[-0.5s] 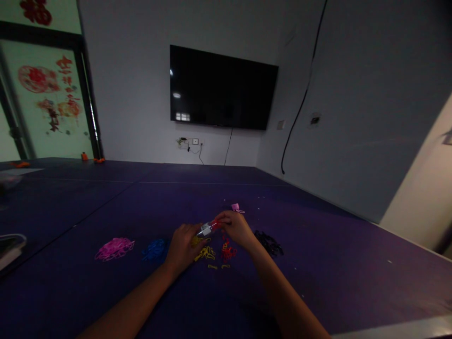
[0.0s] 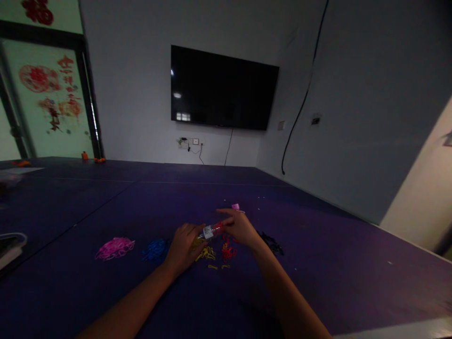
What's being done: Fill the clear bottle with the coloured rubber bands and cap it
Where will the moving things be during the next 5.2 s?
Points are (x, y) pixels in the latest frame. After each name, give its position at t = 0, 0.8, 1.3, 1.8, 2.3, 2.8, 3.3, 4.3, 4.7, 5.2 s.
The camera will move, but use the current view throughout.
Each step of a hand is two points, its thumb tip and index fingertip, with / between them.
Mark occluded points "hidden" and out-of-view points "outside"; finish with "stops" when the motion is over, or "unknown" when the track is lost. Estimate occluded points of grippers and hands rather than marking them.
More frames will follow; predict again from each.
clear plastic bottle: (206, 234) (203, 230) (203, 230) (205, 231) (200, 226) stops
red rubber bands: (228, 250) (228, 250) (228, 250) (228, 250) (228, 250) (222, 259) (219, 258) stops
black rubber bands: (270, 243) (270, 243) (270, 243) (270, 243) (270, 243) (270, 243) (263, 241) (261, 251) (220, 241) (220, 241)
left hand: (206, 243)/(206, 227) (207, 240)/(204, 224) (208, 241)/(205, 224) (208, 243)/(207, 225) (204, 235)/(199, 221) (200, 229)/(194, 219) (201, 230)/(195, 219) stops
right hand: (221, 230)/(215, 214) (218, 221)/(217, 211) (216, 218)/(217, 208) (217, 215)/(218, 213) (220, 230)/(223, 231) (217, 263)/(220, 257) (262, 230)/(267, 233) (265, 236)/(269, 244) (230, 221)/(229, 234) (233, 216)/(228, 227)

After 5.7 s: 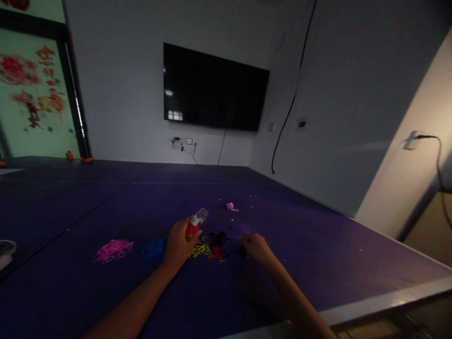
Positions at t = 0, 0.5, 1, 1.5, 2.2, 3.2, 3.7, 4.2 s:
right hand: (239, 238)/(243, 252) (228, 216)/(228, 224) (222, 219)/(222, 225) (223, 220)/(224, 230) unknown

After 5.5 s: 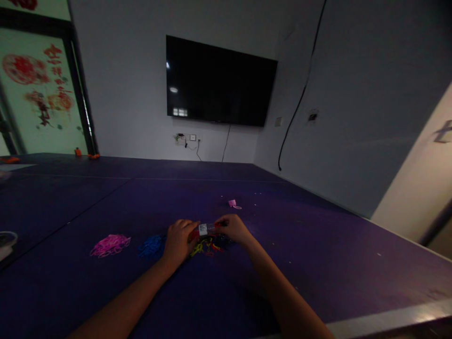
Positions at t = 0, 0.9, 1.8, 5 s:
right hand: (213, 231)/(213, 227) (216, 226)/(215, 218) (215, 217)/(214, 209) unknown

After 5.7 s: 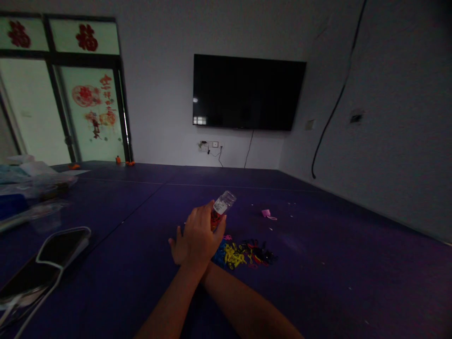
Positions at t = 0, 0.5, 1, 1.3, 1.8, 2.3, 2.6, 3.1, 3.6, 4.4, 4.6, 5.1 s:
clear plastic bottle: (221, 207) (179, 203) (171, 206) (173, 206) (177, 206) (181, 207) (201, 214) (212, 228) (219, 232) stops
pink rubber bands: (161, 248) (161, 248) (210, 252) (212, 250) (212, 250) (221, 237) (225, 237) (236, 240) (248, 247) stops
blue rubber bands: (220, 253) (220, 253) (220, 253) (220, 253) (220, 253) (234, 251) (240, 251) (249, 250) (239, 249) stops
yellow rubber bands: (234, 255) (234, 255) (234, 255) (234, 255) (234, 255) (241, 262) (247, 268) (250, 266) (256, 260) stops
left hand: (223, 217)/(214, 205) (187, 208)/(174, 200) (179, 209)/(166, 204) (182, 210)/(169, 205) (185, 210)/(173, 205) (188, 211)/(178, 205) (204, 220)/(198, 210) (209, 232)/(210, 222) (212, 238)/(216, 226) (219, 245)/(221, 237) stops

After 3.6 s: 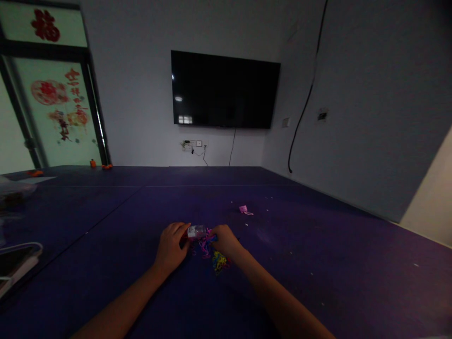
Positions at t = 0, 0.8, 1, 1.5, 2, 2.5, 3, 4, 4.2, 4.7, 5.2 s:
clear plastic bottle: (194, 232) (193, 235) (193, 234) (192, 234) (190, 233) (191, 234) (189, 231) (189, 232) (189, 231) (177, 222) (180, 223)
left hand: (186, 239)/(190, 226) (192, 245)/(195, 237) (192, 247)/(194, 238) (191, 245)/(194, 236) (190, 243)/(192, 233) (190, 244)/(193, 233) (190, 241)/(191, 231) (191, 241)/(191, 229) (191, 240)/(192, 227) (187, 231)/(181, 223) (187, 232)/(181, 222)
right hand: (212, 244)/(207, 238) (206, 229)/(203, 224) (207, 231)/(204, 225) (204, 228)/(205, 222) (206, 225)/(203, 221) (203, 229)/(205, 216) (205, 221)/(203, 213) (200, 221)/(201, 220) (205, 217)/(203, 216) (213, 218)/(206, 210) (199, 250)/(197, 235)

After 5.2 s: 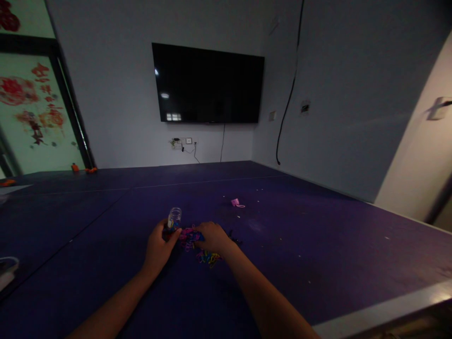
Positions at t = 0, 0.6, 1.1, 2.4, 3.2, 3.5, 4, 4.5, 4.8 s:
clear plastic bottle: (173, 221) (182, 230) (184, 231) (183, 230) (168, 220) (174, 221) (181, 226) (187, 232) (187, 233)
left hand: (180, 229)/(173, 221) (181, 237)/(182, 225) (184, 240)/(185, 226) (186, 239)/(185, 224) (177, 226)/(171, 220) (180, 228)/(174, 221) (184, 235)/(180, 223) (188, 241)/(188, 229) (190, 243)/(191, 230)
right hand: (194, 246)/(191, 231) (202, 229)/(193, 224) (198, 228)/(194, 211) (195, 223)/(195, 202) (200, 255)/(198, 224) (208, 265)/(197, 236) (211, 241)/(203, 237) (204, 225)/(200, 221) (200, 229)/(199, 219)

